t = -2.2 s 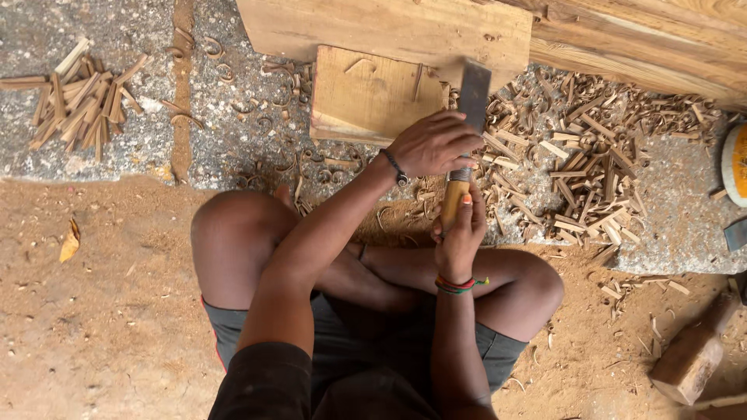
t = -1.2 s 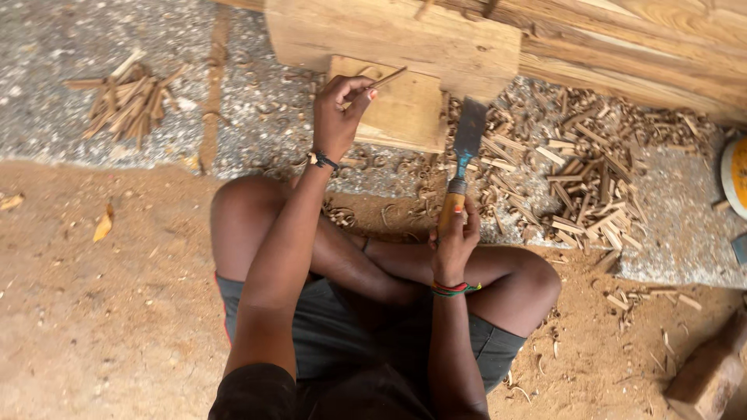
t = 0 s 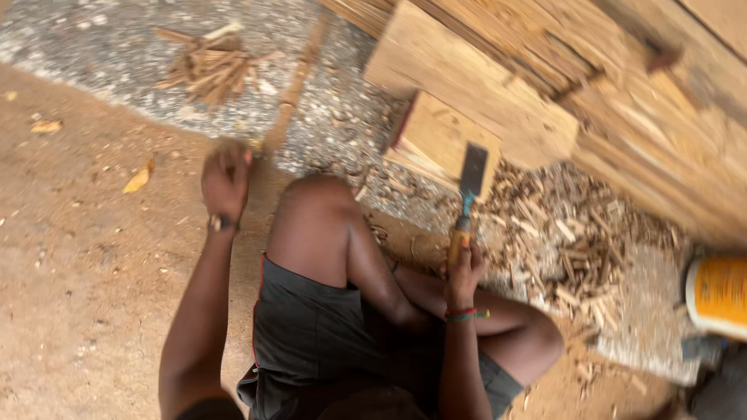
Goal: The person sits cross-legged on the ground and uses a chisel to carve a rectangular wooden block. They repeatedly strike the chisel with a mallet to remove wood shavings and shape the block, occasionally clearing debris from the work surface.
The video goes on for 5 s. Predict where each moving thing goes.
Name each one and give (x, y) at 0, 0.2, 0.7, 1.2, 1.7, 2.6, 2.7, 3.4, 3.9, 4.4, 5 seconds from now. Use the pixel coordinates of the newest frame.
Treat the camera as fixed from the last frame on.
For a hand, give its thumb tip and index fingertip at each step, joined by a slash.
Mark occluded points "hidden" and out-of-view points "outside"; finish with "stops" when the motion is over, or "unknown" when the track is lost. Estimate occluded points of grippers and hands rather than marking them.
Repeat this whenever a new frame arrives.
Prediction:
wide chisel with wooden handle: (467, 207) (449, 192) (453, 197) (453, 197) (460, 195) (450, 193) (463, 195) (453, 190) (447, 191) (446, 193) (467, 198)
left hand: (248, 157)/(233, 158) (241, 251)/(240, 237) (490, 220)/(491, 211) (576, 221)/(580, 212) (566, 220)/(567, 211) (571, 220)/(575, 213) (563, 222)/(567, 216) (604, 238)/(605, 227) (576, 247)/(588, 231) (585, 240)/(581, 234) (614, 227)/(613, 216)
right hand: (468, 243)/(458, 239) (454, 230)/(444, 229) (449, 239)/(447, 233) (437, 248)/(434, 246) (444, 250)/(441, 247) (430, 254)/(432, 249) (444, 251)/(445, 247) (433, 255)/(436, 250) (425, 256)/(429, 250) (422, 257)/(425, 250) (454, 248)/(459, 238)

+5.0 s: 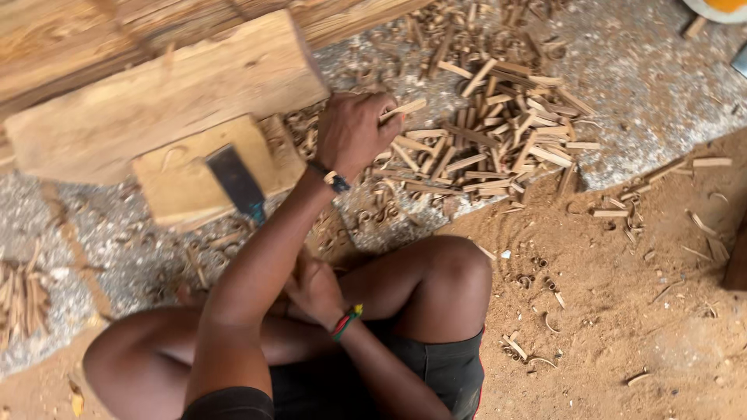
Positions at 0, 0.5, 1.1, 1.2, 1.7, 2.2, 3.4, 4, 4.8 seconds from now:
wide chisel with wooden handle: (258, 217) (281, 194) (299, 188) (296, 189) (297, 188) (289, 193) (300, 199) (293, 196) (278, 166)
thin wooden stick: (403, 110) (218, 142) (232, 116) (228, 119) (239, 121) (214, 136) (214, 129) stops
left hand: (400, 117)/(389, 107) (215, 150)/(204, 150) (236, 127)/(228, 133) (236, 126)/(228, 137) (258, 146)/(218, 119) (255, 140)/(193, 107) (342, 179)/(327, 189) (335, 175)/(327, 179) (328, 150)/(309, 156)
right hand: (283, 273)/(292, 253) (308, 243)/(314, 233) (309, 239)/(317, 236) (304, 239)/(315, 236) (306, 240)/(326, 207) (305, 238)/(319, 207) (306, 242)/(320, 216) (294, 242)/(310, 215) (279, 214)/(295, 187)

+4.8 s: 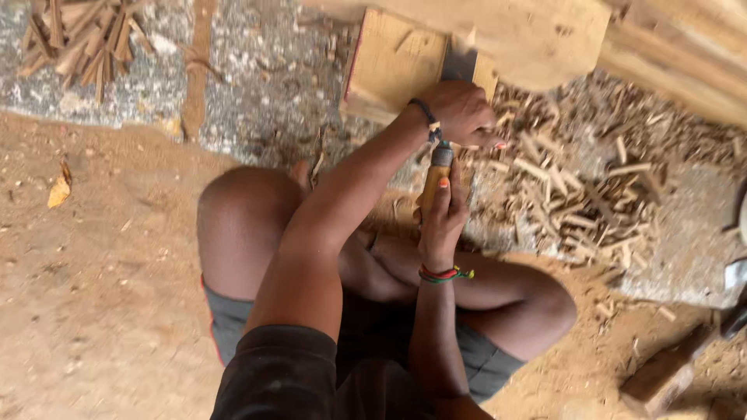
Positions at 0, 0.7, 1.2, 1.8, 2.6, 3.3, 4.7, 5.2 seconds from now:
wide chisel with wooden handle: (447, 126) (470, 126) (472, 170) (470, 165) (448, 168) (446, 161) (454, 127) (483, 153)
left hand: (499, 148)/(464, 132) (499, 154)/(485, 141) (432, 85)/(432, 50) (442, 86)/(445, 62) (502, 186)/(479, 174) (501, 163)/(473, 154) (514, 137)/(482, 121) (520, 173)/(511, 158)
right hand: (444, 183)/(455, 161) (477, 184)/(472, 159) (461, 221)/(476, 197) (455, 215)/(476, 193) (454, 224)/(460, 199) (450, 214)/(458, 190) (447, 188)/(457, 165) (477, 206)/(485, 179)

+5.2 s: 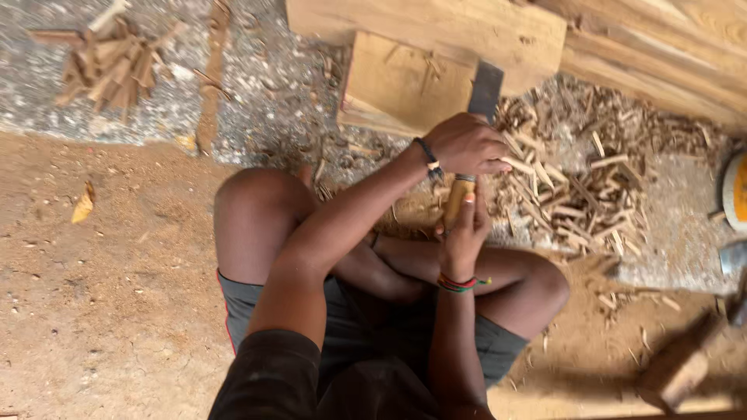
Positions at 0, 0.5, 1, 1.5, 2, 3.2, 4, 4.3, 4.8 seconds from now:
wide chisel with wooden handle: (472, 152) (439, 155) (474, 155) (479, 158) (465, 154) (436, 126) (449, 164) (448, 166) (445, 171)
thin wooden stick: (427, 77) (427, 77) (429, 65) (436, 62) (434, 64) hidden (433, 59) stops
left hand: (507, 169)/(498, 157) (488, 166)/(470, 158) (420, 80)/(411, 52) (432, 98)/(430, 72) (444, 96)/(440, 42) (484, 153)/(495, 103) (428, 103)/(428, 74) (432, 101)/(432, 78) (474, 130)/(476, 79)
right hand: (469, 196)/(476, 174) (443, 200)/(447, 180) (469, 198)/(479, 182) (474, 203)/(481, 187) (463, 201)/(473, 183) (438, 168)/(440, 152) (445, 213)/(453, 193) (440, 215)/(432, 212) (439, 225)/(456, 202)

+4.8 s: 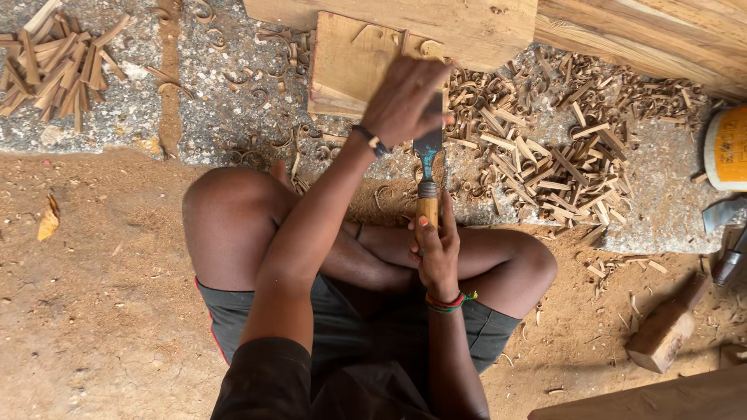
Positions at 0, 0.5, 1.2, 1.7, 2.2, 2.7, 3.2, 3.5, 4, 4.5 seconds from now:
wide chisel with wooden handle: (427, 161) (422, 153) (414, 134) (420, 114) (466, 121) (480, 138) (447, 149) (429, 147) (421, 147) (421, 128)
left hand: (454, 116)/(453, 62) (479, 157)/(455, 152) (472, 127)/(444, 126) (479, 114)/(441, 104) (444, 91)/(439, 70) (417, 85)/(410, 68) (429, 75)/(407, 25) (472, 154)/(474, 131) (462, 125)/(451, 124) (463, 112)/(452, 110)
right hand: (425, 218)/(441, 192) (429, 208)/(434, 183) (425, 180)/(426, 158) (426, 156)/(428, 135) (467, 173)/(470, 151) (477, 191)/(484, 169) (452, 198)/(458, 176) (437, 199)/(441, 178) (428, 194)/(433, 173) (424, 174)/(430, 154)

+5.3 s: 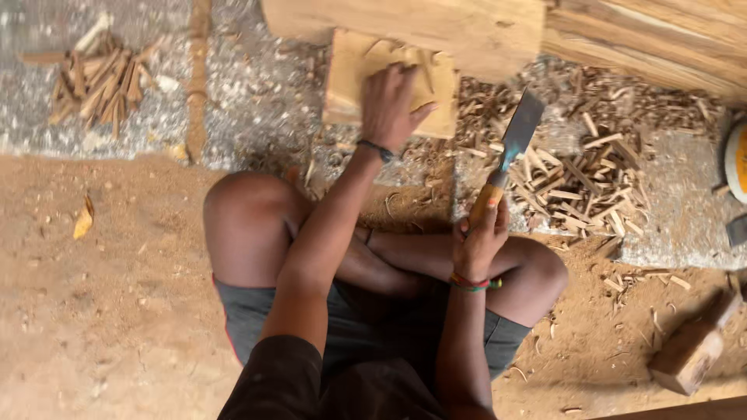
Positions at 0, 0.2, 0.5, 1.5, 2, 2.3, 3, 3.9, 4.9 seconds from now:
wide chisel with wooden handle: (508, 157) (492, 175) (468, 169) (445, 188) (435, 182) (418, 173) (400, 185) (400, 186) (417, 178)
thin wooden stick: (426, 73) (426, 73) (412, 69) (72, 102) (51, 81) hidden hidden hidden hidden
thin wooden stick: hidden hidden hidden hidden hidden hidden hidden (570, 149) (402, 80)
left hand: (434, 105)/(416, 67) (425, 102)/(397, 65) (414, 80)/(400, 80) (82, 136)/(77, 137) (123, 162)/(62, 156) (192, 146)/(156, 129) (509, 199)/(514, 195) (555, 151)/(558, 138) (404, 89)/(385, 95)
right hand: (492, 206)/(491, 194) (479, 214)/(477, 206) (461, 214)/(465, 199) (434, 229)/(441, 215) (420, 231)/(435, 211) (409, 223)/(416, 210) (386, 241)/(399, 227) (394, 251)/(404, 233) (404, 224)/(403, 223)

